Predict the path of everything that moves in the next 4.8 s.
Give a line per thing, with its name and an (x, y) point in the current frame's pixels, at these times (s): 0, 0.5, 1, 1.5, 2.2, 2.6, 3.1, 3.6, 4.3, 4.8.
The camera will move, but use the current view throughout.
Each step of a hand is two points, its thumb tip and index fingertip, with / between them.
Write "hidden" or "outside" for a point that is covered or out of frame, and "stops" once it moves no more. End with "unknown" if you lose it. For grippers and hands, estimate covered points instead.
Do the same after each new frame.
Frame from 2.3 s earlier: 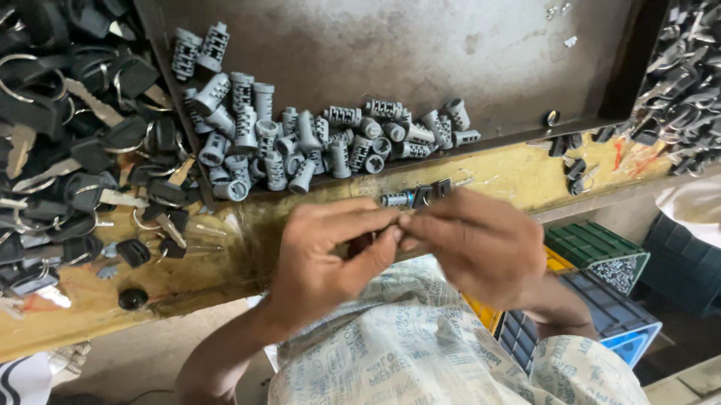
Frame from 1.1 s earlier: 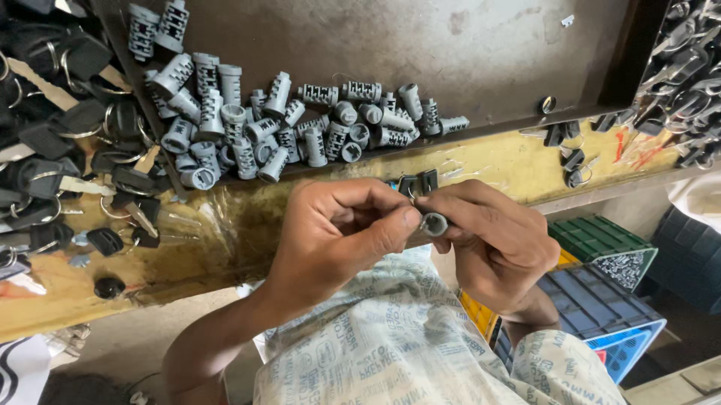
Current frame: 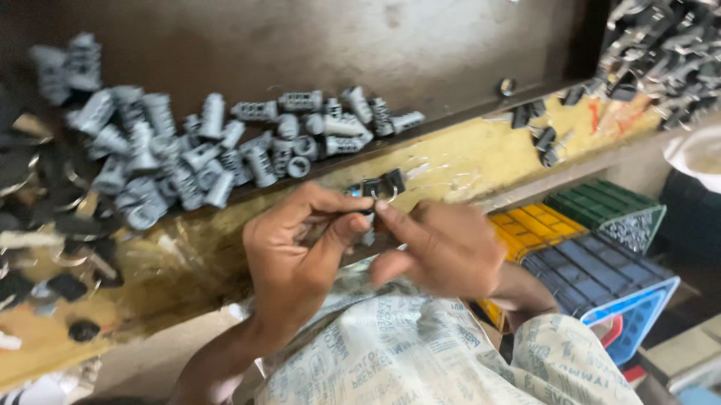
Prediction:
grey lock cylinder: (367, 228) (348, 212) (347, 208) (346, 207) (343, 206) (343, 205) (366, 253) (375, 246) (382, 258) (383, 265)
small blue ring cap: (507, 87) hidden hidden hidden (423, 48) (423, 50) (372, 244) (407, 229) (400, 255) (398, 261)
left hand: (364, 215)/(362, 206) (349, 212)/(344, 204) (347, 207)/(343, 201) (347, 209)/(340, 198) (345, 207)/(342, 199) (344, 207)/(340, 197) (370, 250)/(364, 241) (380, 248)/(372, 234) (372, 259)/(380, 243) (372, 257)/(388, 244)
right hand: (382, 242)/(389, 214) (507, 74)/(522, 66) (459, 38)/(483, 45) (468, 55)/(480, 39) (421, 60)/(439, 39) (430, 68)/(431, 57) (382, 254)/(385, 232) (418, 228)/(419, 215) (395, 258)/(409, 238) (394, 257)/(403, 240)

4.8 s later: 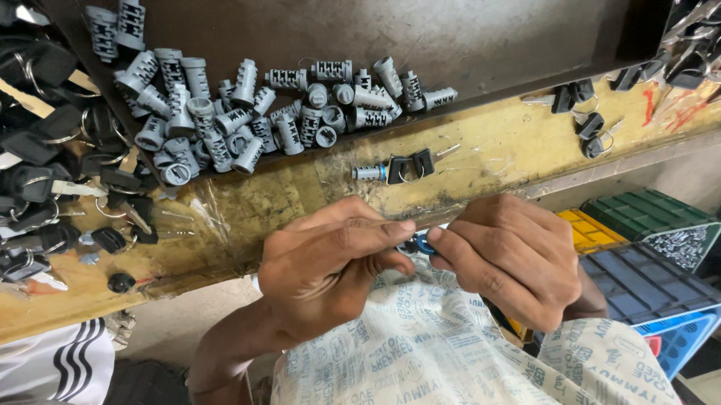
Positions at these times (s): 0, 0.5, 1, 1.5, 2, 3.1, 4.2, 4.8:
grey lock cylinder: (408, 245) (407, 251) (406, 252) (407, 246) (394, 239) hidden (360, 232) (375, 217)
small blue ring cap: (424, 244) (438, 237) (425, 238) (426, 235) (429, 207) hidden (362, 229) (377, 213)
pair of black keys with blue-capped lock cylinder: (399, 169) (399, 169) (399, 169) (399, 169) (399, 169) (399, 169) (413, 196) (427, 196)
left hand: (397, 237)/(415, 223) (395, 249)/(401, 226) (402, 255)/(407, 227) (390, 243)/(402, 227) (384, 234)/(385, 228) (406, 256)/(414, 248) (366, 222)/(372, 204) (377, 224)/(385, 206)
right hand: (420, 240)/(431, 222) (441, 246)/(457, 219) (424, 231)/(433, 204) (433, 243)/(446, 218) (448, 200)/(443, 195) (393, 252)/(410, 237) (421, 226)/(431, 203) (439, 225)/(449, 219)

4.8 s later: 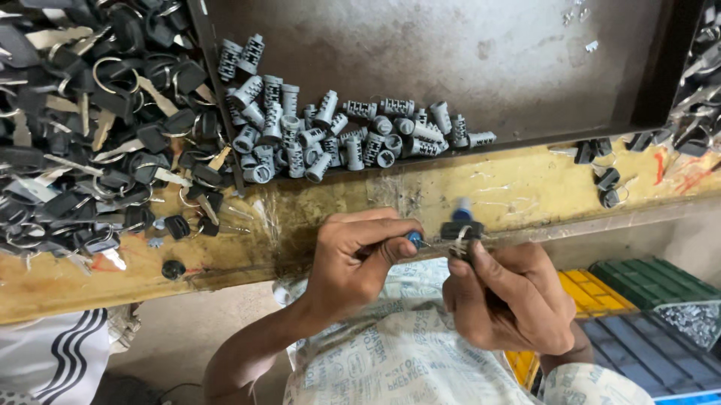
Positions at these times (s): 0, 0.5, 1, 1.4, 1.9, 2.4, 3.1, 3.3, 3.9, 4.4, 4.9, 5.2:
small blue ring cap: (415, 239) (417, 249) (431, 240) hidden hidden hidden hidden hidden hidden hidden hidden hidden
pair of black keys with blue-capped lock cylinder: (462, 228) (452, 217) (449, 224) (419, 248) hidden hidden hidden hidden hidden hidden hidden hidden
left hand: (415, 248)/(421, 233) (422, 250)/(424, 233) (417, 239)/(431, 228) (411, 256)/(394, 275) (261, 223)/(280, 239) (261, 220)/(278, 244) (266, 231)/(279, 260) (269, 232)/(280, 271) (282, 229)/(291, 252) (283, 224)/(291, 255) (285, 223)/(293, 248) (285, 222)/(294, 248)
right hand: (470, 255)/(481, 250) (462, 242)/(471, 234) (449, 241)/(462, 228) (420, 272)/(425, 237) outside outside outside (604, 12)/outside (625, 1)/outside outside outside outside

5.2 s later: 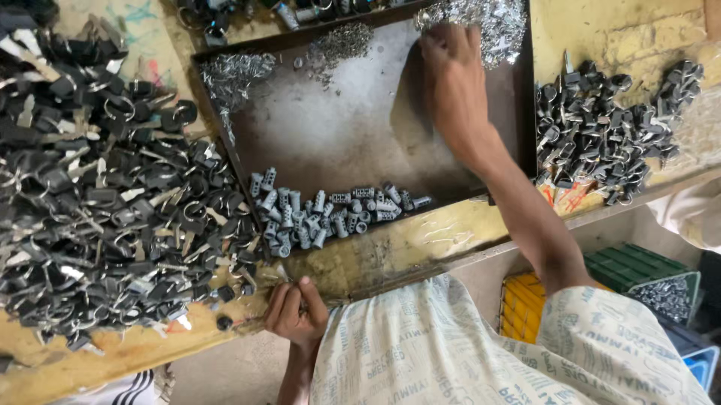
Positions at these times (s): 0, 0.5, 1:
left hand: (295, 275)/(304, 294) (216, 254)/(232, 261) unknown
right hand: (440, 67)/(421, 46) (440, 104)/(433, 95) (428, 170)/(424, 159)

